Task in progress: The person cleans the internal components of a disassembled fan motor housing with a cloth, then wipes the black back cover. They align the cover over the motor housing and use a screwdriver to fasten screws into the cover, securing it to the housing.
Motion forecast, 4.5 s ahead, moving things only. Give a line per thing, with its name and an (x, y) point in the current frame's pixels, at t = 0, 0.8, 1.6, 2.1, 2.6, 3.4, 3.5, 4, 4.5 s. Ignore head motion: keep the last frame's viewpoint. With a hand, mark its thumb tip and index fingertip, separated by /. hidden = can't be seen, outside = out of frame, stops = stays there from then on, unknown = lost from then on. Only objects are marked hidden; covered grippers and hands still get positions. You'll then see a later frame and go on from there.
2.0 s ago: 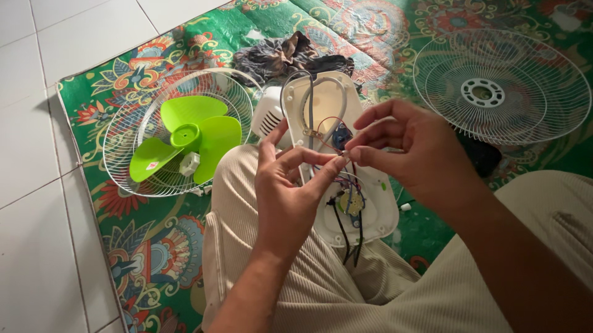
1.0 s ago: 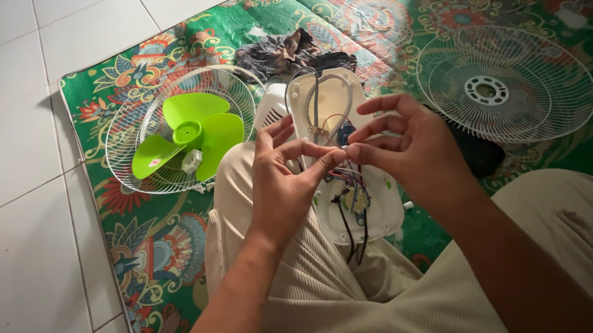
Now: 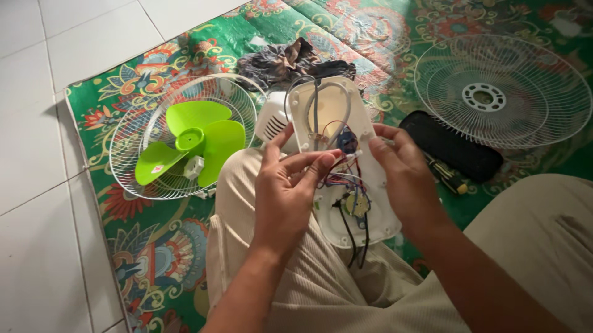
white fan motor housing with wiring: (343, 160) (337, 151) (305, 114) (304, 88) (304, 89) (305, 114) (303, 119) (305, 134) (308, 140)
dark gray cloth: (291, 65) (291, 65) (291, 65) (279, 65) (285, 47) (365, 193) (363, 190) (355, 140) (304, 83)
left hand: (330, 157)/(335, 151) (334, 162)/(329, 142) (303, 125)/(296, 102) (296, 89)/(294, 74) (295, 93)/(292, 76) (301, 125)/(292, 101) (299, 129)/(289, 104) (302, 147)/(291, 116) (304, 155)/(288, 124)
right hand: (378, 138)/(369, 129) (369, 130)/(363, 117) (339, 96)/(336, 97) (336, 114)/(331, 102) (337, 99)/(330, 102) (341, 164)/(344, 157) (347, 153)/(350, 151) (356, 127)/(365, 125) (301, 78)/(302, 63)

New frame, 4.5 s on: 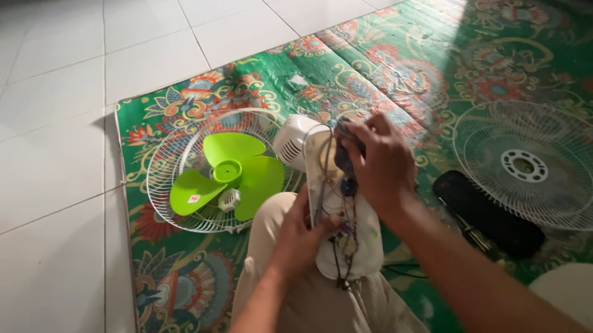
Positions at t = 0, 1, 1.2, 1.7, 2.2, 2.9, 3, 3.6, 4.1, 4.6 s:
dark gray cloth: (347, 146) (349, 150) (352, 155) (358, 137) (358, 150) (390, 200) (381, 213) (393, 231) (392, 266) (398, 255)
left hand: (341, 219)/(326, 182) (339, 219)/(327, 181) (339, 220)/(327, 183) (339, 220)/(327, 180) (339, 219)/(328, 184) (338, 217)/(326, 184) (338, 217)/(329, 186) (338, 218)/(329, 183) (337, 217)/(327, 183) (324, 199)/(325, 180)
right hand: (346, 143)/(348, 129) (349, 150)/(351, 136) (358, 152)/(354, 134) (333, 142)/(355, 126) (357, 176)/(357, 159) (384, 181)/(379, 171) (381, 203)/(374, 185) (377, 286)/(367, 255) (374, 265)/(371, 263) (343, 296)/(338, 266)

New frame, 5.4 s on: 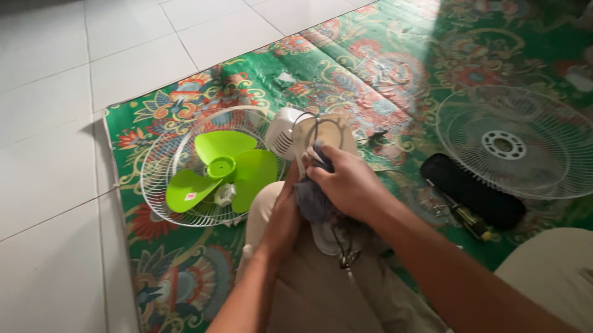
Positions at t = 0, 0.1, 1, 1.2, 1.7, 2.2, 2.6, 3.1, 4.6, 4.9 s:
white fan motor housing with wiring: (332, 185) (331, 185) (333, 198) (331, 198) (330, 186) (331, 186) (333, 185) (330, 185) (333, 183) (335, 184)
dark gray cloth: (315, 192) (307, 191) (300, 173) (298, 175) (315, 202) (347, 230) (359, 229) (360, 246) (381, 186) (381, 186)
left hand: (299, 178)/(303, 152) (303, 180)/(301, 152) (303, 191)/(309, 171) (300, 185)/(304, 168) (302, 183)/(298, 160) (305, 179)/(301, 153) stops
right hand: (310, 172)/(317, 150) (300, 172)/(309, 146) (300, 152)/(308, 128) (304, 146)/(304, 135) (326, 182)/(320, 170) (351, 203)/(346, 188) (345, 265)/(333, 245) (374, 245)/(383, 225) (359, 237)/(361, 229) (355, 240)/(360, 233)

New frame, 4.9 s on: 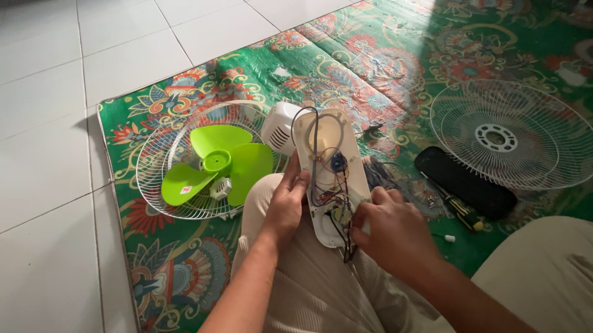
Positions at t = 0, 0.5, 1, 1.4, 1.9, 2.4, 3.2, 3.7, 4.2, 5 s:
black back cover: (465, 182) (465, 182) (465, 182) (465, 182) (465, 182) (465, 182) (465, 182) (465, 182) (463, 179) (444, 171)
left hand: (305, 173)/(300, 149) (335, 201)/(329, 186) (335, 198)/(327, 192) (336, 199)/(329, 194) (335, 199)/(330, 195) (335, 197)/(329, 192) (340, 197)/(331, 185) (299, 178)/(294, 158) (287, 173)/(278, 158) (431, 187)/(414, 168)
right hand: (354, 232)/(359, 225) (354, 236)/(359, 227) (366, 205)/(373, 205) (356, 189)/(364, 191) (352, 191)/(357, 187) (345, 189)/(354, 185) (355, 186)/(358, 184) (364, 197)/(363, 190) (459, 198)/(458, 186) (450, 191)/(456, 191)

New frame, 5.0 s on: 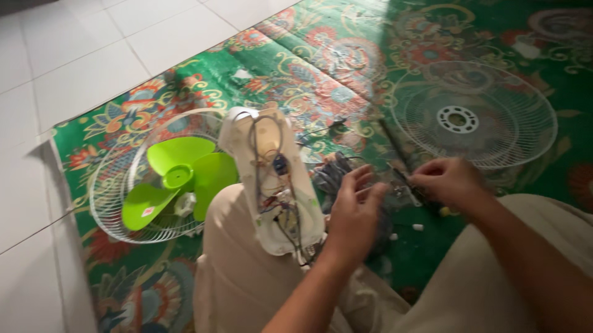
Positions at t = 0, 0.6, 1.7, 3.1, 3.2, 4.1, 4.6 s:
dark gray cloth: (337, 180) (337, 180) (423, 158) (390, 189) (385, 202) (369, 224) (418, 262)
black back cover: (404, 162) (354, 213) (374, 195) (375, 196) (374, 198) (358, 177) (363, 184)
left hand: (382, 182)/(368, 164) (325, 175)/(364, 198) (332, 154)/(387, 161) (334, 150)/(380, 162) (333, 150)/(379, 165) (313, 141)/(367, 151) (315, 142)/(370, 148)
right hand: (413, 181)/(420, 180) (363, 202)/(355, 158) (405, 146)/(423, 121) (382, 202)/(388, 180) (381, 221)/(386, 198) (376, 227)/(347, 196) (410, 259)/(382, 246)

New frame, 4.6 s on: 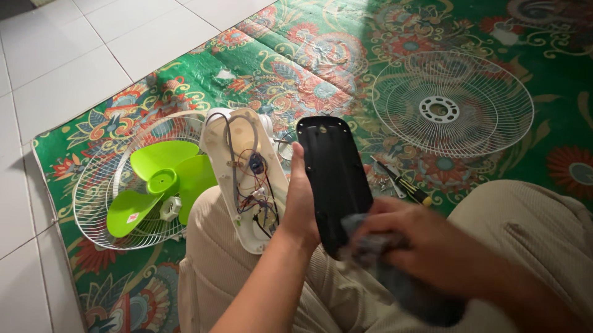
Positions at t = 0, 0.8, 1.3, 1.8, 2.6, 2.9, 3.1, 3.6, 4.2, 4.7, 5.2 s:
dark gray cloth: (394, 264) (405, 242) (368, 183) (402, 249) (346, 216) (350, 174) (324, 190) (368, 154) (373, 201) (411, 195) (415, 187)
black back cover: (337, 187) (345, 183) (364, 227) (344, 205) (356, 182) (364, 234) (355, 216) (360, 223) (349, 193) (352, 187) (362, 177)
left hand: (293, 145)/(348, 149) (302, 137)/(356, 144) (341, 144)/(375, 153) (306, 131)/(319, 119) (314, 148)/(372, 158) (332, 164)/(374, 164) (328, 170)/(367, 162) (347, 165)/(385, 185) (327, 142)/(363, 158) (316, 145)/(321, 138) (334, 156)/(342, 166)
right hand: (392, 259)/(364, 247) (426, 237)/(390, 231) (379, 191)/(364, 151) (414, 262)/(401, 245) (346, 219)/(347, 186) (356, 178)/(353, 145) (336, 202)/(327, 168) (362, 155)/(367, 131) (367, 199)/(379, 185) (394, 179)/(407, 174) (395, 193)/(410, 172)

